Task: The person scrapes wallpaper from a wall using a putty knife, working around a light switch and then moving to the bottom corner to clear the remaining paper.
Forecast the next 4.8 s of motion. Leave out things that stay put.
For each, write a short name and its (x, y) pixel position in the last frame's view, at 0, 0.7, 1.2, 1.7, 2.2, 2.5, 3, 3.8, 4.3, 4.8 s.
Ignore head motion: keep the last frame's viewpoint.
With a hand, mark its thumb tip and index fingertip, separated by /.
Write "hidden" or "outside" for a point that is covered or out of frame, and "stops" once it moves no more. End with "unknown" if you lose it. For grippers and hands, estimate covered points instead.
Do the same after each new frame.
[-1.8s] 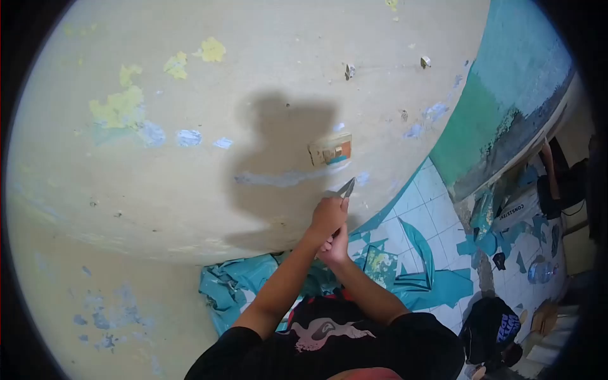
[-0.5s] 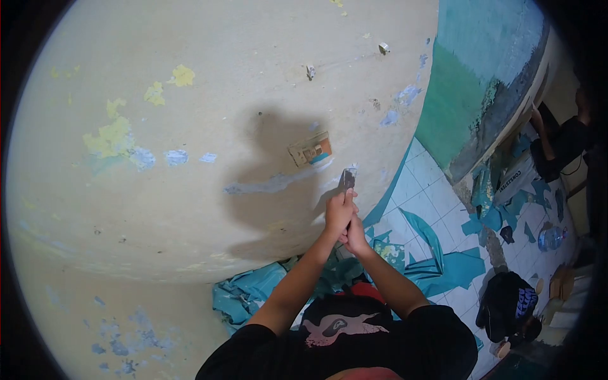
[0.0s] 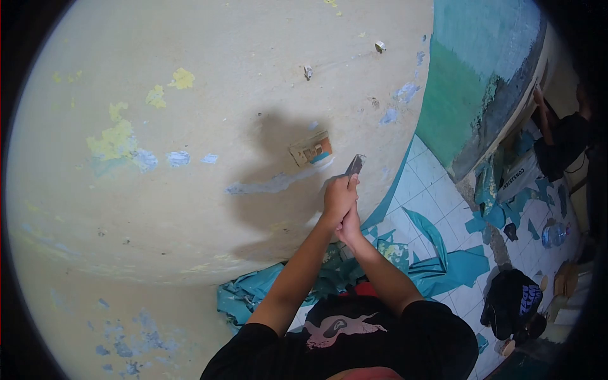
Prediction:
metal putty knife with black handle: (352, 172) (359, 172) (360, 180) (379, 182) (380, 184) (383, 185) (386, 187) (381, 181) (384, 164) (380, 150)
left hand: (355, 176)/(357, 184) (362, 177)/(362, 184) (364, 184)/(361, 194) (357, 196)/(353, 187) (329, 231)/(326, 227) (318, 246)/(315, 241) (313, 258)/(312, 256) (308, 272)/(308, 271) (310, 282)/(309, 281) (303, 283)/(304, 283)
right hand: (351, 197)/(339, 204) (359, 197)/(344, 202) (358, 202)/(345, 213) (379, 189)/(369, 195) (380, 189)/(380, 195) (381, 189)/(383, 196) (383, 188)/(386, 194) (386, 192)/(371, 202) (389, 180)/(389, 166) (383, 170)/(382, 157)

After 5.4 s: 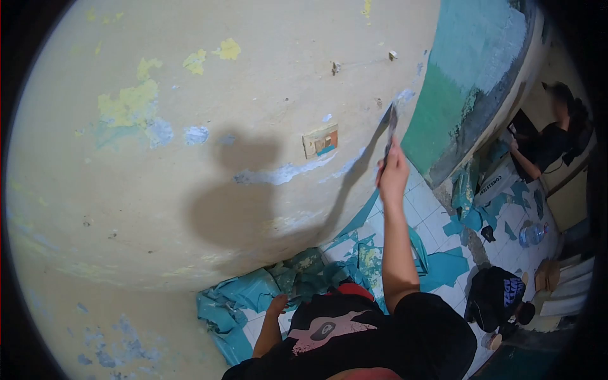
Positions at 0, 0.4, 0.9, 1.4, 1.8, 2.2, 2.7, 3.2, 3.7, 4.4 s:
metal putty knife with black handle: (391, 132) (391, 138) (410, 119) (385, 133) (383, 129) (395, 122) (397, 123) (402, 116) (405, 110) (425, 69)
left hand: (288, 294)/(287, 294) (286, 294)/(286, 294) (286, 301)/(286, 303) (305, 261)/(303, 259) (387, 136)/(383, 139) (394, 131)/(395, 136) (397, 132)/(398, 140) (401, 124)/(407, 130) (405, 118)/(410, 125) (425, 77)/(427, 85)
right hand: (394, 148)/(391, 138) (394, 153)/(390, 142) (410, 136)/(406, 125) (386, 151)/(385, 139) (384, 148)/(383, 139) (392, 143)/(385, 140) (390, 150)/(391, 137) (401, 144)/(401, 132) (408, 138)/(406, 125) (427, 102)/(424, 91)

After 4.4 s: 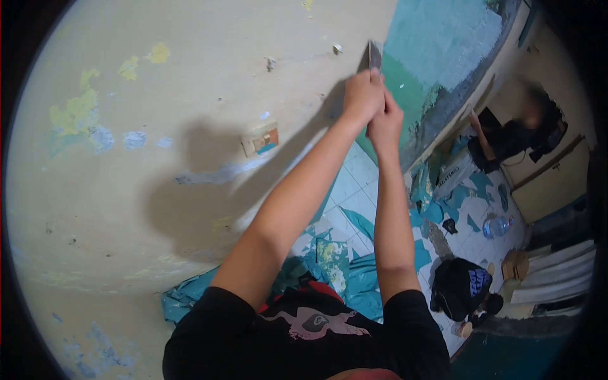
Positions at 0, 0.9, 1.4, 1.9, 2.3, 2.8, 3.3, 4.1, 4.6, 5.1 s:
metal putty knife with black handle: (375, 63) (329, 208) (312, 253) (319, 182) (320, 166) (306, 173) (309, 176) (323, 198) (330, 184) (326, 183)
left hand: (374, 71)/(378, 80) (225, 341)/(224, 345) (246, 281)/(250, 281) (240, 325)/(245, 326) (282, 261)/(287, 261) (264, 285)/(267, 287) (268, 292)/(271, 295) (271, 254)/(273, 254) (292, 196)/(290, 175) (293, 196)/(293, 174)
right hand: (375, 97)/(374, 85) (362, 325)/(369, 338) (320, 262)/(321, 256) (328, 197)/(327, 183) (337, 176)/(326, 165) (327, 184)/(317, 171) (328, 187)/(317, 175) (338, 207)/(332, 197) (344, 198)/(339, 190) (339, 196)/(334, 188)

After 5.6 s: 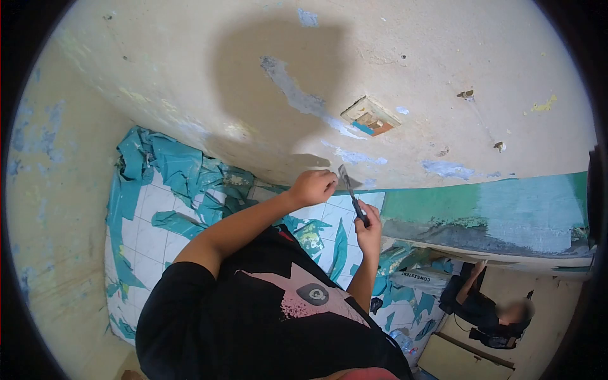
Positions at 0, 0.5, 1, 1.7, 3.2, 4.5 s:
metal putty knife with black handle: (351, 192) (361, 186) (353, 181) (362, 189) (355, 215) (360, 197)
left hand: (332, 185)/(334, 183) (356, 201)/(368, 188) (353, 195)/(362, 182) (360, 194)/(367, 187) (347, 196)/(351, 194) (362, 183)/(360, 190)
right hand: (360, 221)/(361, 202) (362, 210)/(363, 199) (354, 207)/(352, 200) (359, 208)/(360, 202) (355, 232)/(362, 224) (357, 209)/(348, 207)

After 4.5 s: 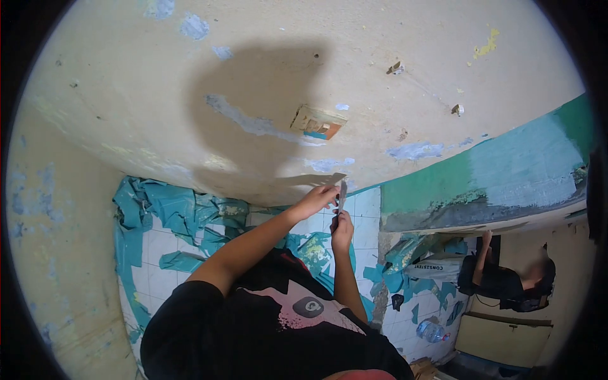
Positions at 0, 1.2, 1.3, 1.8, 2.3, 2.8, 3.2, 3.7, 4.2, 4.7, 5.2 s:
metal putty knife with black handle: (341, 200) (337, 201) (341, 199) (340, 197) (335, 199) (339, 197) (342, 192) (323, 185) (329, 192) (318, 189) (332, 190)
left hand: (338, 187)/(340, 194) (334, 183)/(331, 198) (337, 183)/(332, 196) (336, 180)/(334, 193) (332, 183)/(330, 196) (334, 182)/(334, 194) (333, 177)/(335, 190) (310, 174)/(310, 181) (214, 253)/(208, 254) (218, 233)/(215, 234) (207, 250)/(205, 252)
right hand: (341, 213)/(332, 213) (339, 213)/(337, 209) (341, 213)/(341, 206) (340, 210)/(342, 202) (337, 213)/(335, 205) (338, 208)/(344, 200) (344, 200)/(349, 194) (325, 199)/(331, 189) (326, 200)/(331, 194) (317, 203)/(323, 194) (328, 198)/(332, 190)

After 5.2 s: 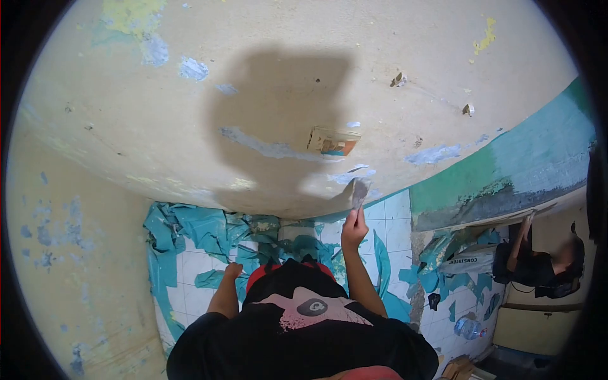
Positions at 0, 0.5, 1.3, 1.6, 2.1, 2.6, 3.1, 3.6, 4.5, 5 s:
metal putty knife with black handle: (357, 200) (367, 191) (369, 204) (343, 199) (348, 198) (356, 193) (350, 208) (357, 194) (352, 195) (351, 197)
left hand: (242, 268)/(240, 270) (243, 263)/(242, 265) (328, 209)/(333, 201) (345, 202)/(343, 196) (346, 188)/(342, 195) (354, 183)/(349, 190) (331, 194)/(334, 190) (329, 206)/(330, 203) (318, 210)/(319, 208) (316, 207)/(319, 204)
right hand: (354, 209)/(357, 201) (361, 201)/(363, 192) (366, 215)/(365, 207) (339, 213)/(334, 211) (346, 207)/(349, 199) (353, 202)/(353, 193) (349, 218)/(344, 219) (356, 205)/(356, 199) (350, 207)/(346, 205) (348, 205)/(343, 204)

